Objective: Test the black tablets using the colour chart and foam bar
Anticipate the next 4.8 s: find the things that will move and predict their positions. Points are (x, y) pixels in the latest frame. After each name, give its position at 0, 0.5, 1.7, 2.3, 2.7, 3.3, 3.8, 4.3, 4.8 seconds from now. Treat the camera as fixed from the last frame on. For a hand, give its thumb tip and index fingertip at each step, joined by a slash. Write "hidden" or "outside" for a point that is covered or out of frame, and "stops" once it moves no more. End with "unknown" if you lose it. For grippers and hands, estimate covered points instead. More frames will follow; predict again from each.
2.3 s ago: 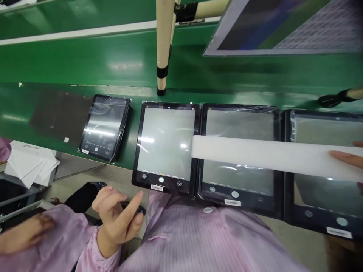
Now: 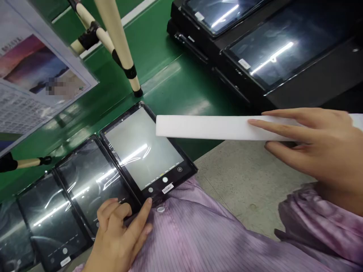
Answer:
white foam bar: (255, 128) (179, 111) (186, 135) stops
black tablet: (51, 223) (51, 223) (51, 223) (51, 223) outside (31, 207) (36, 204) (32, 216) (34, 247)
left hand: (141, 217)/(148, 202) (118, 230)/(121, 215) (58, 270)/(59, 248) outside/(21, 249) outside (75, 254)/outside (79, 252)/outside outside outside
right hand: (262, 136)/(248, 122) (192, 134)/(194, 118) unknown

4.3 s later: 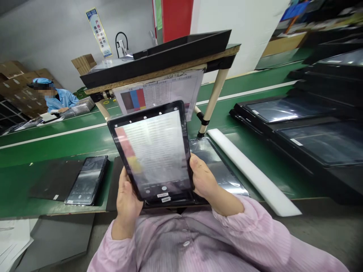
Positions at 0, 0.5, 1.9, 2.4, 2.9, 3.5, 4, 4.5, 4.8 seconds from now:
black tablet: (154, 153) (153, 164) (114, 171) (48, 173) (55, 177) stops
black tablet: (163, 171) (163, 171) (163, 171) (163, 171) (163, 171) (162, 172) (163, 173) (149, 155) (154, 148)
left hand: (128, 180)/(124, 162) (127, 182)/(124, 169) (79, 183)/(84, 177) (32, 171)/(32, 172) (82, 165)/(85, 165) (144, 179)/(139, 170) (150, 172)/(151, 166) (125, 176)/(119, 166) (162, 188)/(122, 165)
right hand: (189, 156)/(172, 149) (176, 151)/(174, 118) unknown

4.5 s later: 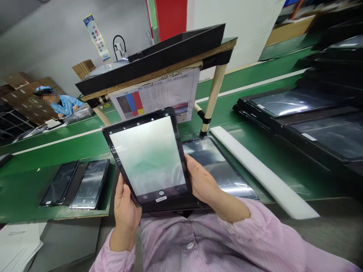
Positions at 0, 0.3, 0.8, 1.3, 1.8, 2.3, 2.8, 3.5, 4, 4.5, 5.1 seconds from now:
black tablet: (149, 159) (153, 151) (153, 151) (151, 162) (163, 170) (150, 182) (134, 207) stops
black tablet: (218, 168) (218, 168) (218, 168) (218, 168) (218, 168) (218, 168) (218, 170) (165, 150) (164, 149) (162, 150) (174, 167)
left hand: (124, 181)/(119, 171) (163, 192)/(121, 170) (166, 190)/(121, 171) (124, 182)/(122, 168) (135, 185)/(128, 170) (126, 177)/(125, 172) (219, 199)/(199, 173) (177, 192)/(133, 170) (170, 189)/(128, 175) (176, 193)/(129, 177) (143, 181)/(138, 168)
right hand: (187, 158)/(169, 152) (185, 154)/(169, 156) (186, 155)/(169, 154) (188, 158)/(169, 148) (189, 155)/(186, 123) (236, 155)/(230, 150) (234, 152)/(230, 145) (212, 140)/(185, 149) (202, 145)/(178, 151) (198, 145)/(176, 150) (207, 148)/(201, 114)

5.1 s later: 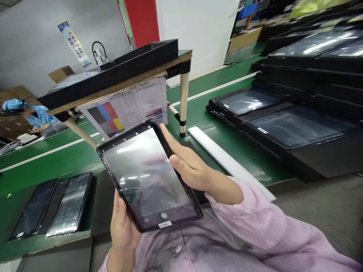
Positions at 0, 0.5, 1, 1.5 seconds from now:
black tablet: (149, 176) (186, 174) (178, 171) (178, 171)
left hand: (120, 194)/(117, 180) (164, 184)/(159, 173) (126, 194)/(129, 185) (129, 194)/(128, 186)
right hand: (168, 157)/(162, 124) (201, 136)/(187, 134) (181, 177)/(174, 172) (201, 173)/(192, 175)

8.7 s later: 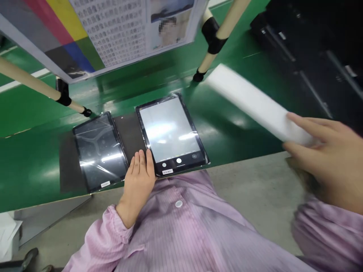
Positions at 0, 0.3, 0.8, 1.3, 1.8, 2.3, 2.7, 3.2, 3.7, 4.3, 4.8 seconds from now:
white foam bar: (264, 107) (260, 119) stops
black tablet: (171, 134) (171, 134) (173, 135) (159, 124) (121, 103) (120, 106) (121, 108) (140, 142) (162, 132) (161, 135) (161, 135)
left hand: (153, 169)/(149, 151) (161, 173)/(150, 150) (160, 168)/(146, 147) (127, 174)/(103, 146) (141, 170)/(42, 168) (142, 169)/(41, 175) (143, 176)/(52, 166) (91, 171)/(86, 148) (136, 145)/(131, 134) (124, 169)/(110, 153) (125, 172)/(115, 153)
right hand: (284, 133)/(292, 114) (215, 144)/(227, 116) (197, 131)/(191, 113) (205, 150)/(215, 88) (206, 93)/(146, 101) (204, 106)/(146, 111) (199, 107)/(145, 111) unknown

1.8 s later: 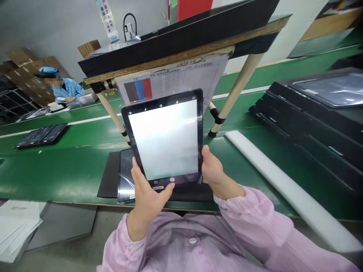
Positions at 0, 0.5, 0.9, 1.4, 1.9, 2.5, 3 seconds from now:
black tablet: (165, 141) (164, 142) (164, 143) (172, 161) (183, 167) (182, 170) (182, 170)
left hand: (169, 180)/(132, 158) (170, 179)/(131, 161) (171, 182)/(131, 160) (142, 171)/(139, 159) (164, 168)/(160, 161) (151, 185)/(144, 170) (149, 191)/(146, 172)
right hand: (203, 143)/(178, 142) (203, 147)/(177, 147) (202, 148)/(177, 147) (210, 151)/(208, 115) (207, 141)/(206, 129) (184, 167)/(177, 161) (202, 169)/(194, 169)

